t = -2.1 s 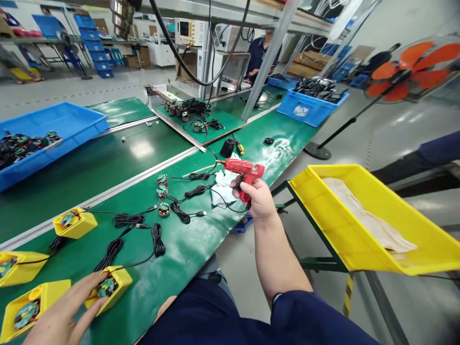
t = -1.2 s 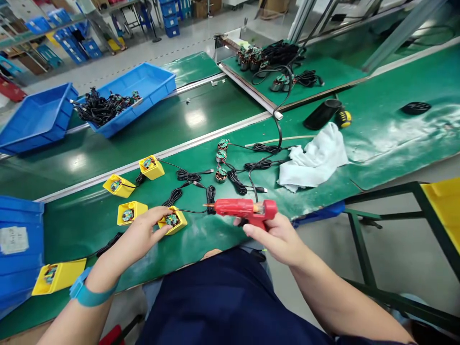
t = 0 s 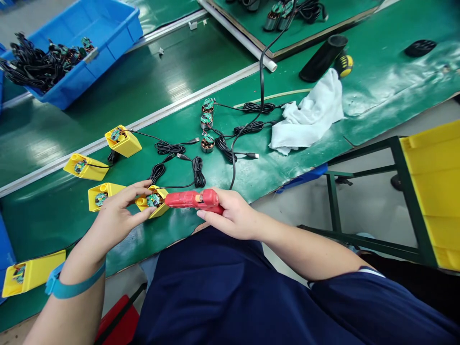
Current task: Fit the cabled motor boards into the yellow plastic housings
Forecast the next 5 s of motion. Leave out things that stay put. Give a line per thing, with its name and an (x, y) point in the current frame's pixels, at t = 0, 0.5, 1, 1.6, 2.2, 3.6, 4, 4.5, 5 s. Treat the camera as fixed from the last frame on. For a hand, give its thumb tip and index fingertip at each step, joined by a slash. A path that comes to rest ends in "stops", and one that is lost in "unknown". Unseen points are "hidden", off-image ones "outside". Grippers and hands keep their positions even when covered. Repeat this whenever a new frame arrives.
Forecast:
red hot glue gun: (195, 200) (197, 199) (185, 195) (179, 188) (175, 185) (171, 187) (171, 189) (185, 193) (186, 195)
left hand: (156, 207)/(152, 195) (157, 208)/(154, 193) (156, 206)/(153, 192) (153, 201)/(147, 188) (152, 202)/(148, 189) (150, 201)/(148, 185) (152, 202)/(148, 187) (157, 206)/(154, 191) (153, 206)/(154, 192)
right hand: (201, 213)/(201, 209) (202, 212)/(203, 210) (192, 210)/(195, 206) (185, 203)/(184, 195) (184, 200)/(185, 197) (185, 202)/(185, 197) (186, 204)/(185, 199) (191, 209)/(180, 201) (187, 209)/(189, 214)

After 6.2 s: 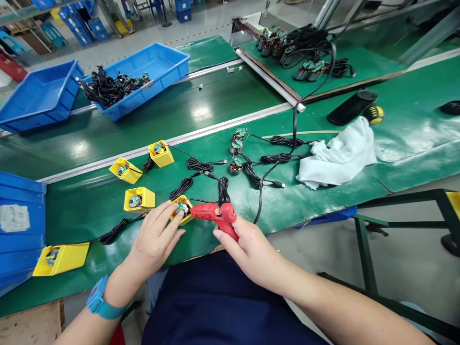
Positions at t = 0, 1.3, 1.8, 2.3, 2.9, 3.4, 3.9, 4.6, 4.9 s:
red hot glue gun: (218, 215) (264, 190) outside (292, 118) stops
right hand: (218, 229)/(207, 218) (271, 199)/(256, 199) outside (285, 113)/(296, 118) (193, 236)/(187, 212) (186, 236)/(183, 212) (210, 211)/(204, 216) (192, 224)/(192, 212) (187, 220)/(201, 229)

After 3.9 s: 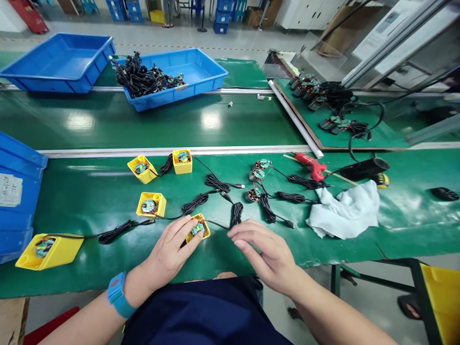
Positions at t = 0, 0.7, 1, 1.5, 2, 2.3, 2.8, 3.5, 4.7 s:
left hand: (190, 242)/(203, 234) (190, 241)/(203, 234) (190, 241)/(202, 234) (190, 241)/(202, 234) (189, 240)/(203, 233) (191, 240)/(204, 233) (192, 240)/(204, 233) (193, 235)/(211, 230) (193, 235)/(208, 230)
right hand: (238, 243)/(232, 248) (211, 249)/(209, 233) (206, 243)/(216, 254) (242, 271)/(240, 277) (208, 239)/(207, 236) (209, 233)/(209, 238) (212, 222)/(212, 228) (216, 234)/(218, 237) (210, 233)/(216, 235)

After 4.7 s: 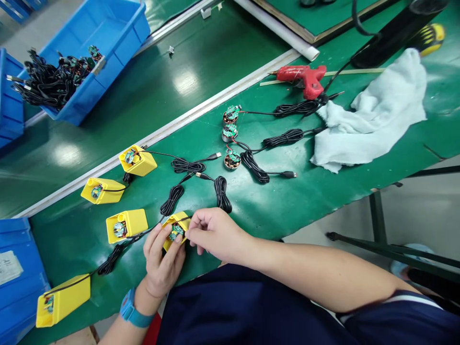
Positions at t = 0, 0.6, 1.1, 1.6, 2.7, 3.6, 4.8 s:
yellow housing with cabled motor board: (176, 230) (176, 233) (178, 235) (173, 239) (176, 236) (179, 233) (175, 233)
left hand: (178, 240)/(182, 236) (180, 242)/(182, 238) (177, 249)/(180, 242) (176, 252)/(180, 244) (176, 249)/(180, 241) (177, 249)/(180, 241) (179, 242)/(180, 239)
right hand: (189, 236)/(192, 237) (191, 235)/(188, 241) (193, 231)/(196, 233) (189, 257)/(194, 260) (193, 238)/(191, 248) (192, 231)/(198, 231) (189, 257)/(181, 241)

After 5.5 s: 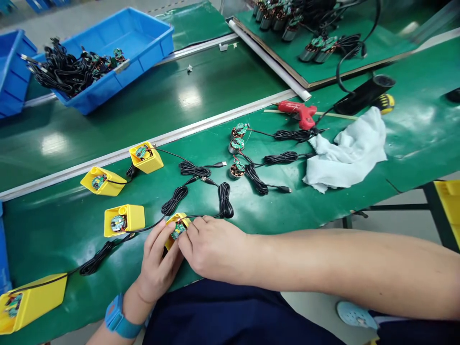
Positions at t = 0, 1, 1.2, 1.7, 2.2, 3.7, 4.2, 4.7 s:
yellow housing with cabled motor board: (178, 230) (180, 231) (180, 230) (179, 231) (179, 231) (176, 235) (177, 234) (184, 239)
left hand: (178, 245)/(184, 238) (177, 241)/(184, 235) (177, 241)/(184, 236) (178, 244)/(184, 237) (176, 249)/(183, 240) (178, 248)/(166, 238) (179, 244)/(167, 233) (184, 250)/(168, 247)
right hand: (186, 243)/(184, 239) (188, 237)/(195, 238) (193, 229)/(196, 233) (193, 232)/(195, 238) (191, 234)/(195, 235) (218, 241)/(216, 244) (203, 230)/(199, 235) (206, 236)/(206, 242)

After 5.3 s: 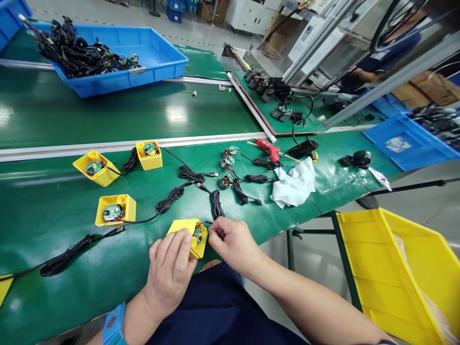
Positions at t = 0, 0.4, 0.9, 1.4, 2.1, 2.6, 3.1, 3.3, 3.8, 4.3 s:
yellow housing with cabled motor board: (189, 237) (189, 237) (191, 237) (180, 236) (183, 235) (182, 235) (180, 238) (177, 240) (182, 241) (187, 244)
left hand: (188, 247)/(190, 237) (189, 247)/(189, 237) (185, 248)/(187, 233) (182, 251)/(174, 223) (184, 243)/(172, 215) (183, 243)/(171, 214) (183, 245)/(172, 216) (184, 246)/(171, 217) (189, 244)/(171, 218) (192, 244)/(180, 221)
right hand: (214, 235)/(212, 240) (212, 233)/(208, 239) (218, 238)/(217, 244) (221, 237)/(219, 244) (205, 247)/(197, 242) (207, 247)/(196, 245) (204, 248)/(192, 249) (205, 247)/(198, 254) (201, 246)/(199, 252) (219, 240)/(217, 249)

